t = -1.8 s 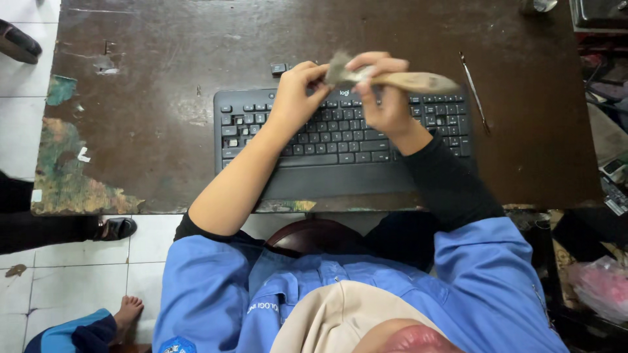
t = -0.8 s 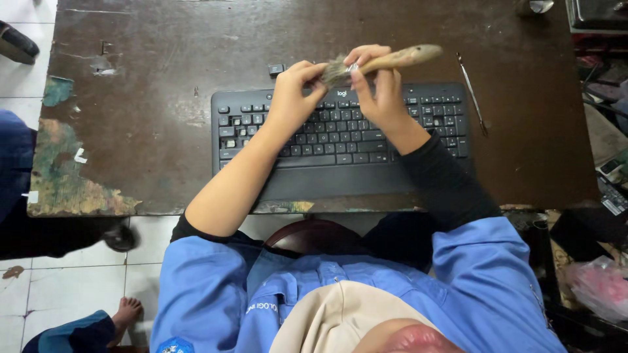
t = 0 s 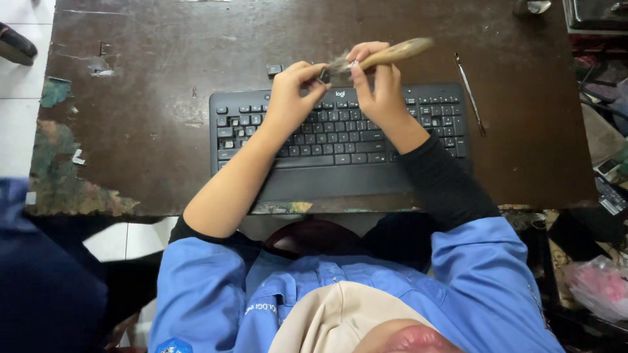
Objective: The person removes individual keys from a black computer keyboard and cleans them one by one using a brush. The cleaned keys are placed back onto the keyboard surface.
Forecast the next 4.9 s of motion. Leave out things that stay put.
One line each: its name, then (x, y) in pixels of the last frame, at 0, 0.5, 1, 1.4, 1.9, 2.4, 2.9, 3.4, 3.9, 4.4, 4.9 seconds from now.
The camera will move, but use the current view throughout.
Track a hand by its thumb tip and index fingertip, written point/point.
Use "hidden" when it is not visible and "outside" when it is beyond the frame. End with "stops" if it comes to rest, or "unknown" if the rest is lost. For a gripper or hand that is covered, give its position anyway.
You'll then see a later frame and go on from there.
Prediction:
wooden-handled paintbrush: (378, 59) (375, 73) (373, 89) (375, 61) (372, 77) (380, 80) (372, 65) (376, 68) (375, 69) (372, 73) (377, 76)
left hand: (328, 87)/(333, 72) (322, 88)/(332, 79) (325, 93)/(327, 89) (328, 91)/(334, 78) (320, 91)/(328, 83) (328, 91)/(331, 87) (329, 88)/(335, 70) (319, 89)/(333, 75) (331, 91)/(336, 73) (321, 90)/(334, 76) (325, 90)/(328, 85)
right hand: (353, 65)/(356, 66) (347, 80)/(351, 74) (346, 90)/(349, 83) (351, 70)/(353, 66) (344, 83)/(347, 79) (352, 82)/(354, 78) (353, 67)/(354, 70) (349, 76)/(351, 70) (353, 73)/(356, 71) (349, 79)/(351, 76) (352, 81)/(355, 76)

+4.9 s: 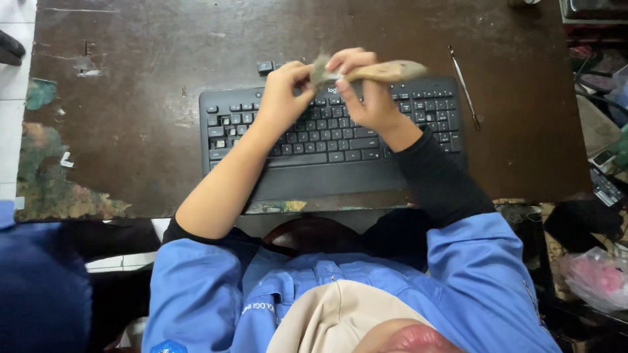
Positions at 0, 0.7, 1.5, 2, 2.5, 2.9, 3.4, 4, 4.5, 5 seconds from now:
wooden-handled paintbrush: (367, 73) (337, 67) (377, 77) (386, 66) (395, 67) (394, 64) (378, 72) (381, 70) (387, 65) (386, 68)
left hand: (315, 87)/(319, 82) (320, 72)/(328, 65) (317, 69)/(323, 55) (316, 68)/(320, 54) (313, 65)/(319, 51) (316, 67)/(322, 55) stops
right hand: (341, 78)/(344, 72) (330, 76)/(332, 61) (335, 68)/(340, 54) (354, 58)/(348, 61) (366, 59)/(359, 55) (367, 53)/(362, 50) (356, 59)/(353, 60) (356, 57)/(353, 60) (361, 47)/(359, 51) (361, 51)/(359, 55)

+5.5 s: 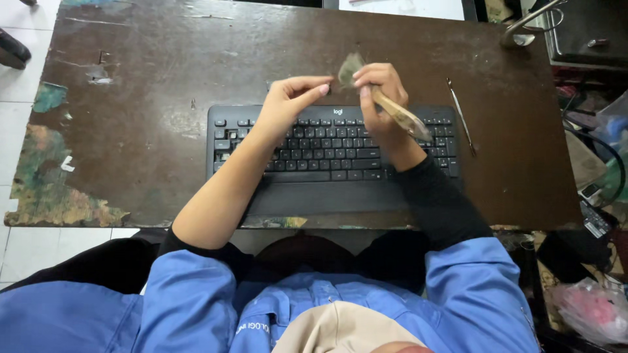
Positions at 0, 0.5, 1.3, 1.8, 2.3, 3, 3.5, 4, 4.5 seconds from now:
wooden-handled paintbrush: (384, 102) (344, 98) (333, 109) (280, 150) (276, 147) (288, 172) (363, 108) (346, 118) (401, 74)
black keycap: (329, 87) (323, 92) hidden hidden hidden (271, 151) hidden hidden hidden
black keycap: hidden hidden hidden (300, 84) (300, 84) (300, 84) (300, 84) (300, 82) (288, 51)
left hand: (328, 89)/(331, 78) (322, 92)/(323, 83) (318, 105)/(319, 87) (273, 150)/(283, 88) (265, 150)/(280, 87) (274, 160)/(281, 79) (301, 94)/(299, 71) (299, 90)/(298, 78) (292, 65)/(289, 50)
right hand: (365, 84)/(359, 87) (333, 100)/(339, 82) (328, 111)/(329, 99) (284, 160)/(284, 146) (278, 159)/(285, 149) (278, 170)/(279, 153) (350, 91)/(339, 101) (333, 100)/(328, 109) (415, 61)/(377, 60)

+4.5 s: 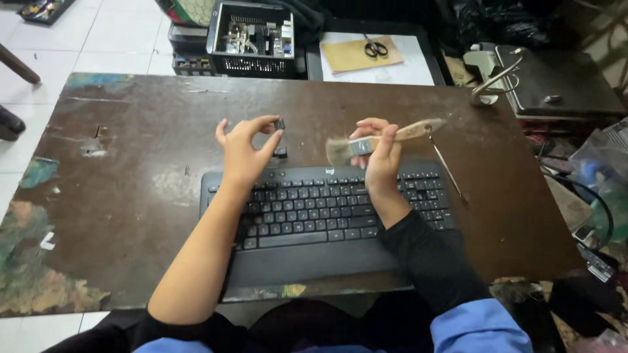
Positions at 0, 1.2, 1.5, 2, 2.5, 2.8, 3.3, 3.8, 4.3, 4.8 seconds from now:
wooden-handled paintbrush: (385, 140) (367, 137) (366, 138) (365, 140) (360, 151) (354, 154) (355, 160) (350, 164) (345, 169) (352, 167)
black keycap: (279, 125) (300, 146) (300, 148) (302, 149) (306, 154) (294, 153) hidden hidden hidden hidden
left hand: (282, 136)/(279, 123) (301, 155)/(302, 141) (302, 157)/(302, 143) (303, 157)/(303, 144) (306, 161)/(303, 151) (298, 158)/(302, 146) (299, 157)/(301, 147) (293, 162)/(301, 148) (293, 160)/(298, 149) (295, 156)/(298, 149)
right hand: (396, 129)/(361, 128) (343, 133)/(346, 125) (342, 135)/(346, 125) (340, 136)/(345, 127) (332, 149)/(337, 137) (329, 151)/(334, 146) (327, 157)/(329, 153) (323, 162)/(327, 157) (322, 166)/(325, 162) (326, 163)/(330, 158)

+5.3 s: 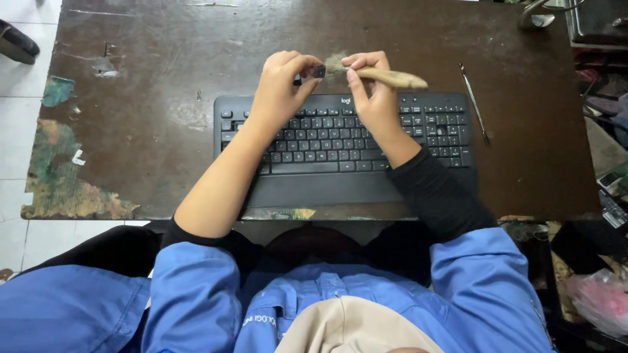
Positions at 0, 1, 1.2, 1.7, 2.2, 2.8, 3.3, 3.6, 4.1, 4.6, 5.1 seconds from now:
wooden-handled paintbrush: (373, 75) (358, 95) (370, 77) (367, 83) (364, 80) (366, 82) (366, 81) (365, 90) (364, 92) (367, 90) (370, 91)
right hand: (350, 71)/(354, 67) (334, 90)/(338, 86) (346, 74)/(350, 69) (341, 79)/(345, 74) (344, 76)/(347, 75) (344, 76)/(347, 74) (344, 76)/(347, 74) (340, 86)/(343, 82) (339, 85)/(342, 80) (345, 83)/(348, 82) (348, 84)/(352, 82)

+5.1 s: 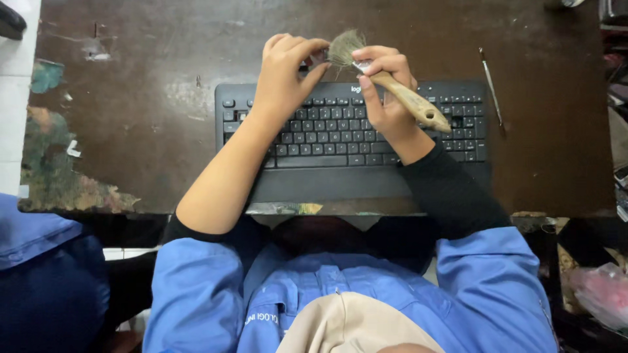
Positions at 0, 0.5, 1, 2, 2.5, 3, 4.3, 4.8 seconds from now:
wooden-handled paintbrush: (388, 82) (383, 83) (379, 83) (387, 68) (394, 60) (385, 67) (387, 62) (387, 72)
right hand: (363, 74)/(368, 72) (357, 76)/(362, 74) (355, 77)/(358, 75) (363, 62)/(364, 58) (366, 57)/(368, 51) (362, 60)/(363, 57) (364, 57)/(364, 56) (360, 67)/(363, 62)

